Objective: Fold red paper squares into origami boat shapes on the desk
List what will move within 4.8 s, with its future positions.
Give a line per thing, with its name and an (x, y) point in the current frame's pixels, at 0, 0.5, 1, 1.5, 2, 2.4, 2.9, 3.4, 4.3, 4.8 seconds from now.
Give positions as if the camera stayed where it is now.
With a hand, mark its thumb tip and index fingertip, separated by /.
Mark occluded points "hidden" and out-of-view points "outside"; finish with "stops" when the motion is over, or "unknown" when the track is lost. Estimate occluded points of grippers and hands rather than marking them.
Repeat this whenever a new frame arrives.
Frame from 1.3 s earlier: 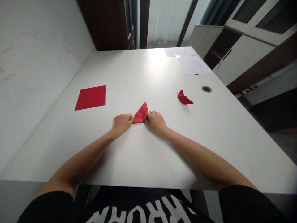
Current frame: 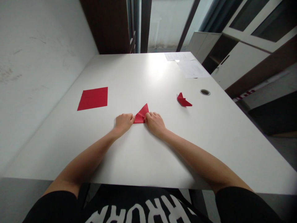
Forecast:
left hand: (134, 116)/(131, 120) (135, 116)/(131, 120) (135, 117)/(131, 121) (135, 117)/(132, 120) (131, 118)/(128, 122) (137, 131)/(140, 121) (125, 133)/(131, 125) (127, 126)/(130, 126) unknown
right hand: (146, 118)/(146, 119) (146, 119)/(146, 118) (148, 120)/(148, 119) (146, 122)/(143, 117) (143, 127)/(138, 119) (144, 126)/(138, 118) unknown

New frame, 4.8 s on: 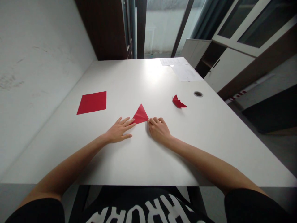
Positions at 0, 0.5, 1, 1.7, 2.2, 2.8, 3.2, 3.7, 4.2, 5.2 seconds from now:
red origami paper: (141, 115) (140, 115) (140, 116) (140, 116) (140, 116) (138, 115) (138, 114) (136, 116) (137, 114) (143, 109)
left hand: (132, 136)/(137, 124) (136, 131)/(141, 123) (127, 133)/(133, 127) (127, 134)/(133, 127) (127, 134)/(133, 127) (137, 124)/(138, 122) (138, 122)/(139, 112) (136, 111)/(137, 104) (131, 111)/(134, 108) (140, 111)/(139, 108)
right hand: (151, 126)/(149, 124) (145, 128)/(141, 121) (151, 126)/(147, 120) (136, 135)/(132, 126) (145, 129)/(141, 123) (146, 124)/(143, 117) (146, 124)/(142, 116) (147, 124)/(142, 117) (143, 119)/(142, 117) (145, 109)/(145, 113)

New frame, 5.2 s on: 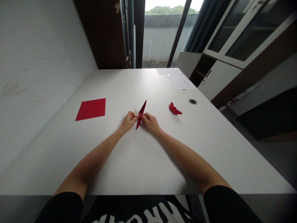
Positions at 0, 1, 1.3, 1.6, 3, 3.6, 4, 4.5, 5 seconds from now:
red origami paper: (141, 116) (138, 118) (137, 118) (137, 119) (140, 119) (141, 120) (140, 123) (142, 123) (142, 125)
left hand: (138, 118)/(137, 115) (138, 116)/(138, 116) (138, 116)/(138, 117) (138, 116)/(139, 117) (136, 117)/(138, 109) (133, 122)/(139, 115) (131, 123)/(140, 118) (139, 135)/(143, 125) (139, 137)/(143, 127)
right hand: (143, 116)/(142, 119) (140, 119)/(138, 118) (140, 119)/(138, 118) (140, 119)/(139, 117) (144, 118)/(141, 113) (147, 120)/(143, 116) (146, 119)/(147, 123) (147, 119)/(142, 118) (143, 122)/(138, 117)

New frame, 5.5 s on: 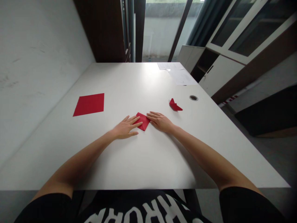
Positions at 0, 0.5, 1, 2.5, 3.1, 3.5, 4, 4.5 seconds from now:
left hand: (138, 133)/(143, 123) (137, 126)/(141, 120) (134, 125)/(137, 117) (131, 124)/(136, 118) (138, 132)/(141, 125) (138, 132)/(141, 128) (138, 132)/(142, 124) (140, 132)/(143, 122)
right hand: (151, 121)/(145, 117) (151, 125)/(146, 119) (148, 126)/(143, 121) (148, 130)/(144, 128) (144, 125)/(138, 121) (143, 125)/(137, 121) (146, 119)/(143, 113) (151, 123)/(147, 114)

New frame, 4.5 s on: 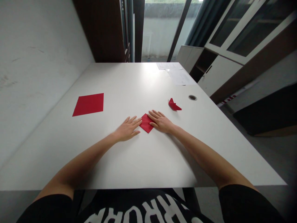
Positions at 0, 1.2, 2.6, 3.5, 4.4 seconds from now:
red origami paper: (147, 123) (145, 120) (139, 123) (138, 125) (136, 125)
left hand: (140, 132)/(143, 122) (140, 135)/(143, 125) (134, 124)/(136, 125) (133, 122)/(134, 123) (131, 120)/(131, 121)
right hand: (150, 123)/(147, 114) (154, 135)/(149, 124) (148, 123)/(141, 117) (142, 128)/(140, 120) (140, 134)/(139, 116)

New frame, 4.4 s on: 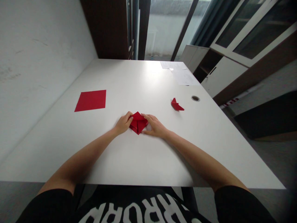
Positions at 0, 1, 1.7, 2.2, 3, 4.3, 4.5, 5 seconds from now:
left hand: (133, 117)/(133, 119) (135, 121)/(134, 124) (133, 119)/(130, 123) (133, 119)/(130, 124) (135, 121)/(131, 124) (133, 119)/(130, 123) (133, 119)/(130, 123) (135, 123)/(136, 121)
right hand: (142, 132)/(141, 114) (144, 120)/(144, 122) stops

